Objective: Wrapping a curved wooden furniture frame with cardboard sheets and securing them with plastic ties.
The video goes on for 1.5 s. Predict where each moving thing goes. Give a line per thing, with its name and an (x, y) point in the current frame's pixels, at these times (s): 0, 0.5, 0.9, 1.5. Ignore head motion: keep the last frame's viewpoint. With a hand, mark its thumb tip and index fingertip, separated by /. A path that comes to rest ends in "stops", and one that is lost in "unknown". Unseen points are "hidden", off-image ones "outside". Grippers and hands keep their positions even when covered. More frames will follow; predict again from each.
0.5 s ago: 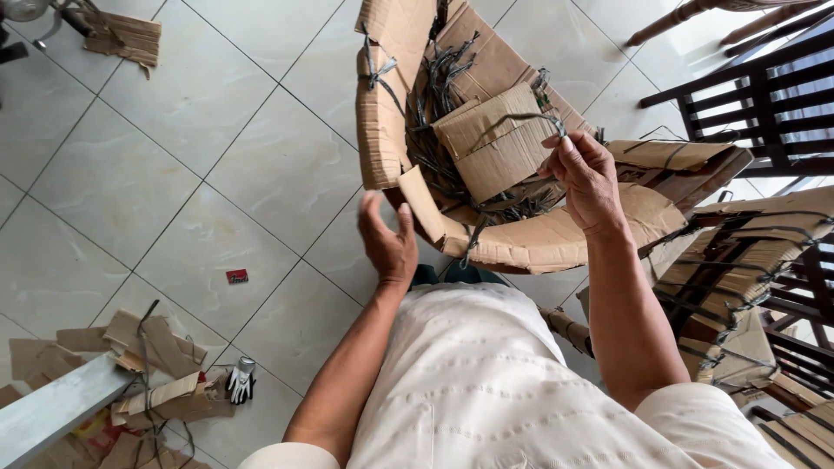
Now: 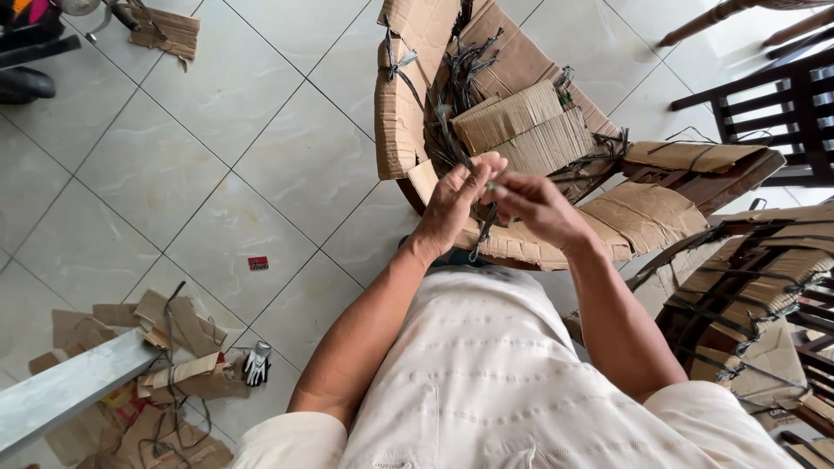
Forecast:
black plastic tie strip: (480, 177) (525, 157) (555, 133) (474, 217)
left hand: (484, 161)/(501, 154) (529, 190)/(527, 206) (475, 207)/(475, 193) (419, 248)/(425, 249)
right hand: (495, 192)/(491, 208) (521, 148)/(509, 163) (549, 141)/(534, 147) (465, 192)/(461, 192)

